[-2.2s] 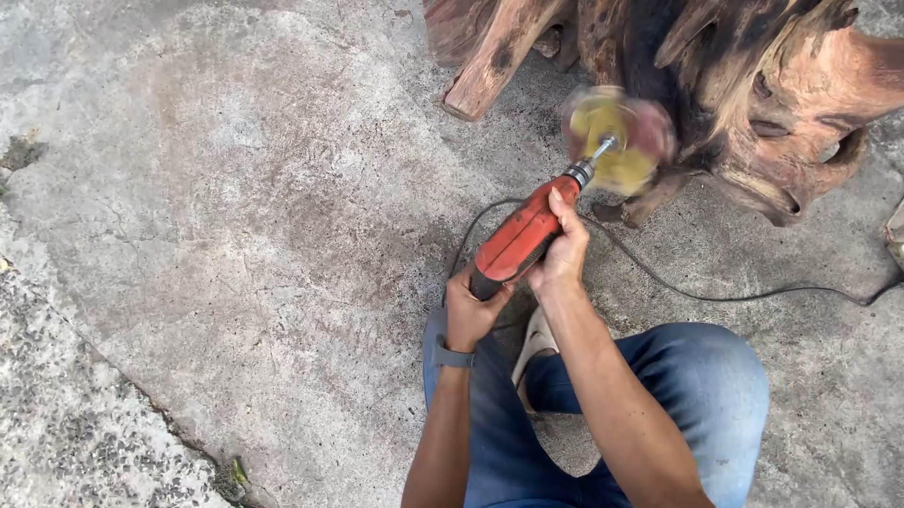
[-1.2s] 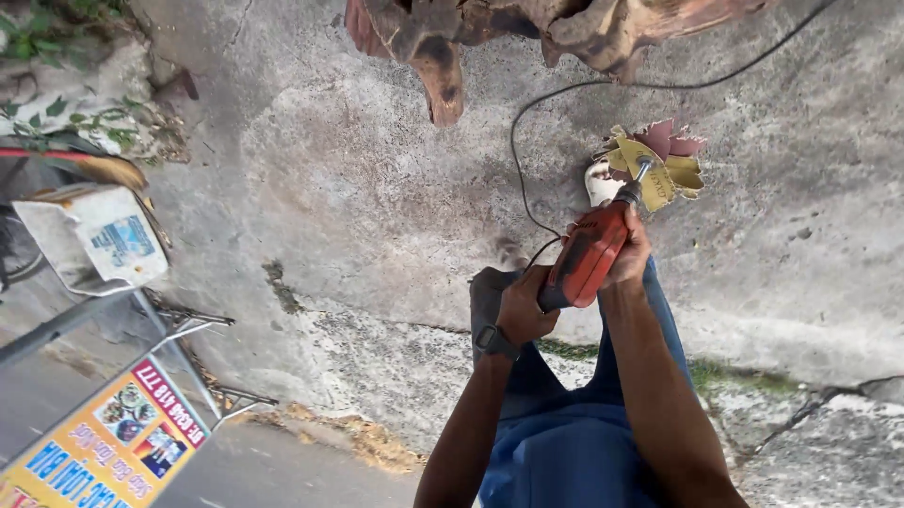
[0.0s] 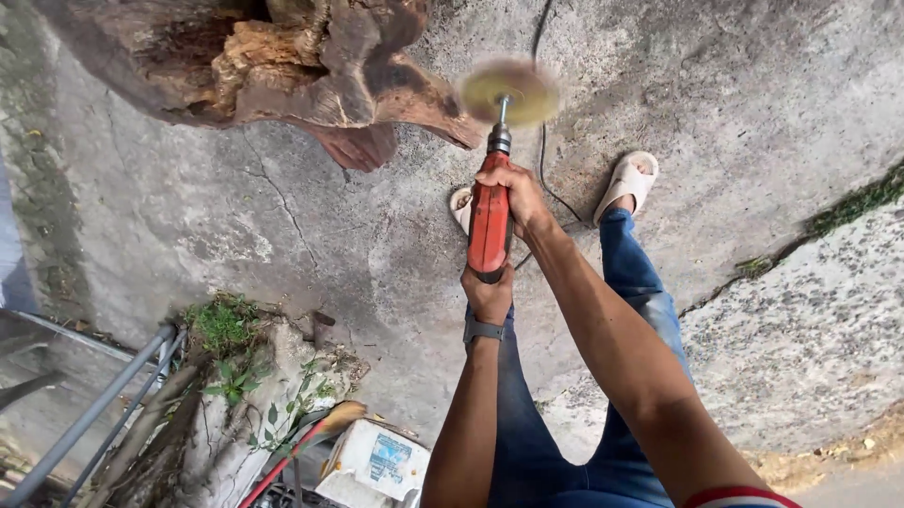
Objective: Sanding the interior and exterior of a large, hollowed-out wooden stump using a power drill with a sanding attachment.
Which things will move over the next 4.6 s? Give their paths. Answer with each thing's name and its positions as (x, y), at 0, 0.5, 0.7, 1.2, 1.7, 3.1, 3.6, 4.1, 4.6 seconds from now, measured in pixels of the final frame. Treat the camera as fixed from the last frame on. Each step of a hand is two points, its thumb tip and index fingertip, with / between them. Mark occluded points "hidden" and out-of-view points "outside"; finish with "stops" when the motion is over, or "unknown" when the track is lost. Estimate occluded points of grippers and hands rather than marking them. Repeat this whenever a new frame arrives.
red corded power drill with sanding flap wheel: (490, 214) (452, 196) (450, 198) (437, 194) (435, 193) (459, 187) (451, 196) (457, 198) (459, 201)
left hand: (506, 261)/(490, 241) (471, 247)/(455, 229) (471, 244)/(451, 225) (455, 238)/(434, 218) (451, 234)/(426, 214) (473, 221)/(458, 210) (466, 223)/(459, 218) (475, 222)/(469, 219) (479, 223)/(465, 214)
right hand: (482, 182)/(484, 174) (450, 164)/(452, 158) (447, 173)/(450, 165) (434, 164)/(437, 156) (431, 164)/(434, 157) (460, 166)/(456, 157) (457, 182)/(455, 174) stops

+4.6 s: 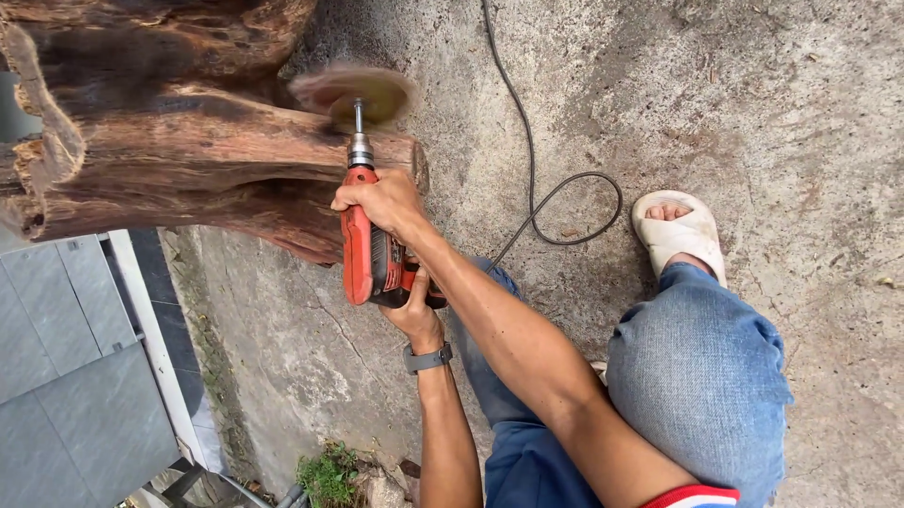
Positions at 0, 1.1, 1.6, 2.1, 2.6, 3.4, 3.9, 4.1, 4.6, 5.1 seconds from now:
red corded power drill with sanding flap wheel: (363, 234) (456, 251) (448, 255) (445, 247) (448, 246) (399, 310) (371, 339) (393, 304) (433, 211) (427, 183)
left hand: (424, 264)/(389, 254) (451, 308)/(440, 291) (454, 308)/(439, 292) (453, 301)/(438, 287) (451, 299)/(436, 289) (378, 357)/(389, 283) (359, 328)/(361, 312) (362, 299)/(373, 286) (394, 204)/(414, 195) (385, 188)/(410, 176)
right hand: (338, 210)/(350, 203) (454, 214)/(435, 218) (442, 221)/(427, 222) (440, 210)/(424, 213) (444, 204)/(426, 208) (358, 273)/(357, 265) (412, 407)/(363, 320) (446, 359)/(395, 292) (459, 254)/(440, 217) (478, 216)/(458, 187)

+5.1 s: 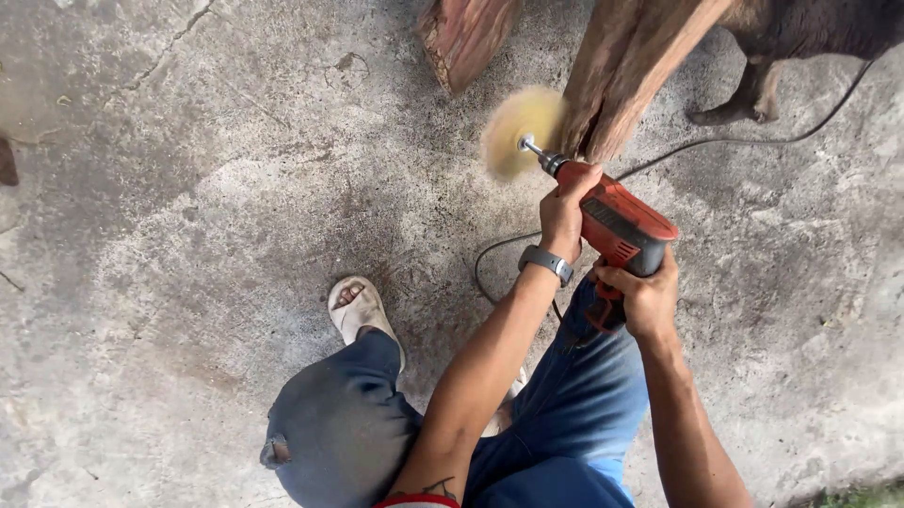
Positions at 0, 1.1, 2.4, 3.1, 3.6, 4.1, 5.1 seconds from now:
red corded power drill with sanding flap wheel: (613, 214) (616, 207) (627, 209) (610, 224) (599, 218) (630, 184) (676, 160)
left hand: (603, 169)/(594, 180) (603, 157)/(594, 170) (621, 155)/(607, 168) (600, 174)/(588, 188) (589, 169)/(580, 184) (629, 129)/(611, 145) (671, 84)/(654, 107)
right hand: (595, 271)/(618, 248) (580, 262)/(604, 243) (588, 269)/(610, 247) (576, 280)/(595, 260) (568, 268)/(588, 248) (587, 246)/(604, 226) (639, 218)/(656, 189)

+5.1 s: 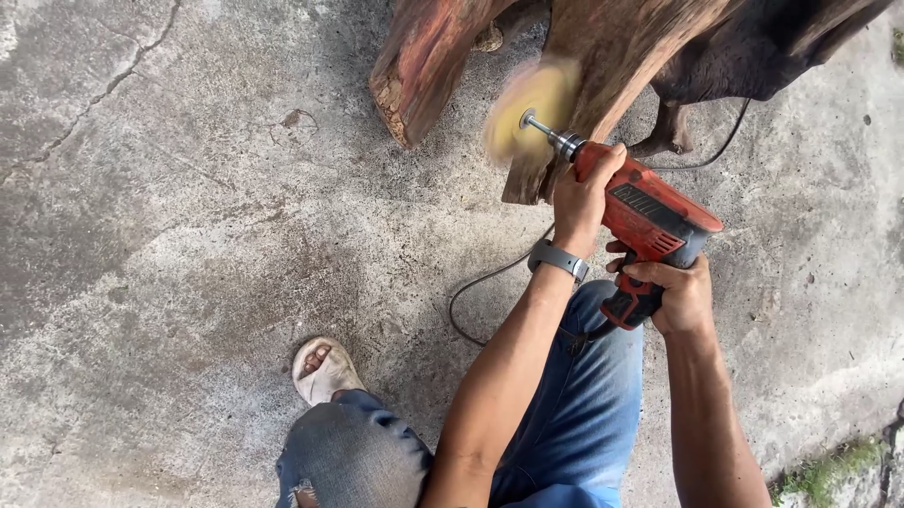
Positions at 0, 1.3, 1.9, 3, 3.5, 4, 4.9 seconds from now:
red corded power drill with sanding flap wheel: (644, 206) (601, 210) (599, 207) (606, 191) (597, 199) (601, 209) (589, 205)
left hand: (635, 142)/(615, 158) (578, 165)/(570, 173) (583, 156)/(571, 164) (610, 138)/(590, 152) (600, 149)/(580, 157) (603, 161)/(585, 172) (591, 154)/(577, 166)
right hand: (618, 261)/(628, 232) (571, 262)/(589, 240) (579, 263)/(591, 243) (579, 250)/(585, 230) (569, 255)/(578, 235) (568, 272)/(578, 247) (559, 261)/(569, 241)

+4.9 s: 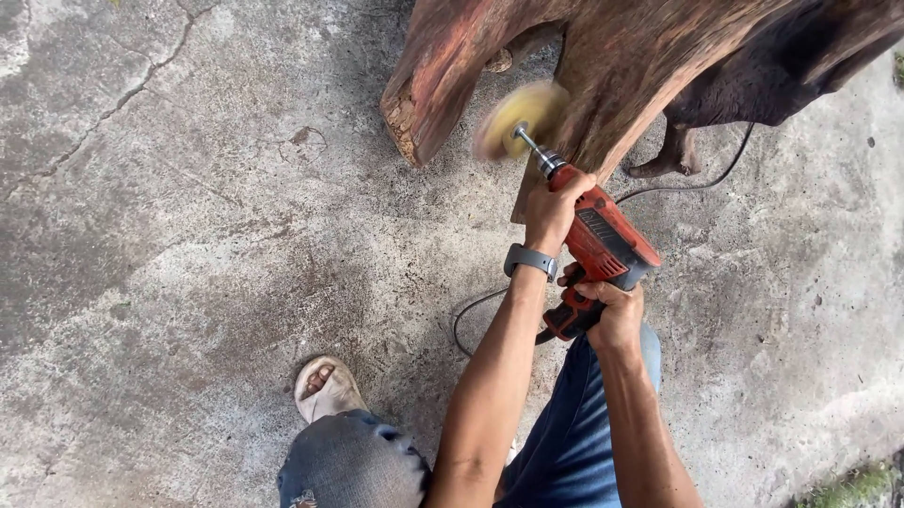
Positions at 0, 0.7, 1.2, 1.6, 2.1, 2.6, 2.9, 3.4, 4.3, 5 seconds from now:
red corded power drill with sanding flap wheel: (600, 229) (578, 272) (573, 287) (588, 270) (650, 219) (637, 223) (639, 226) (619, 240) (614, 244) (604, 244)
left hand: (602, 179)/(587, 189) (578, 225)/(568, 230) (563, 241)/(557, 246) (555, 209)/(561, 226) (609, 155)/(618, 160) (596, 155)/(609, 179) (592, 159)/(601, 182) (577, 180)/(579, 196) (571, 185)/(572, 205) (562, 183)/(567, 202)
right hand: (570, 286)/(580, 265) (551, 328)/(563, 303) (555, 329)/(563, 306) (573, 313)/(581, 300) (675, 262)/(656, 229) (658, 264)/(640, 236) (659, 263)/(638, 242) (634, 266)/(629, 261) (624, 269)/(615, 267) (615, 266)/(606, 267)

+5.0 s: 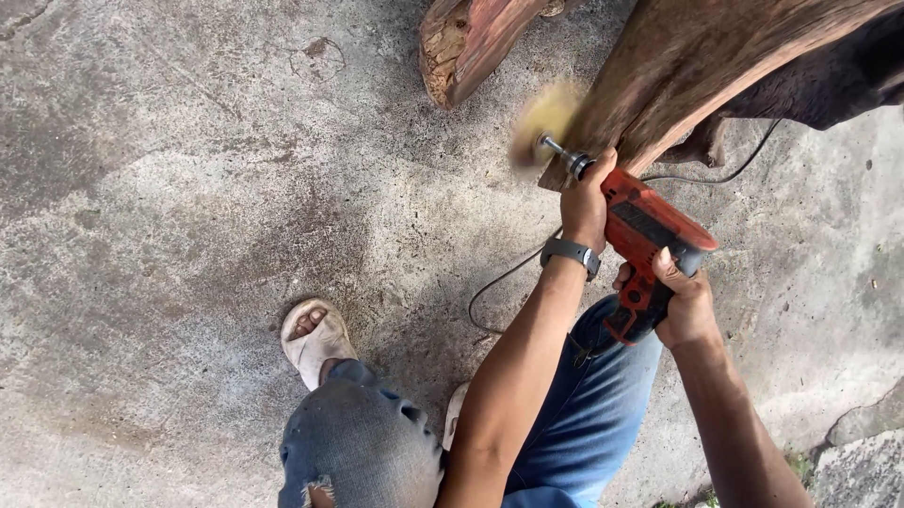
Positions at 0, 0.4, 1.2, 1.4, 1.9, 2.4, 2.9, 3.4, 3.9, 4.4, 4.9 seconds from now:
red corded power drill with sanding flap wheel: (644, 223) (679, 193) (691, 192) (670, 219) (731, 206) (694, 244) (675, 255) (713, 238) (726, 229) (718, 231) (693, 238)
left hand: (617, 150)/(612, 173) (660, 111)/(647, 141) (662, 112)/(666, 125) (649, 144)/(648, 172) (749, 118)/(712, 152) (732, 186)/(690, 199) (691, 193)/(662, 207) (713, 174)/(695, 197) (744, 158)/(709, 180) (743, 161)/(708, 182) (705, 173)/(680, 191)
right hand: (652, 248)/(638, 248) (690, 219)/(675, 212) (702, 236)/(679, 212) (687, 264)/(668, 230) (755, 254)/(718, 224) (722, 281)/(676, 255) (706, 286)/(661, 266) (749, 282)/(697, 247) (755, 267)/(714, 242) (749, 266)/(708, 244) (724, 272)/(685, 254)

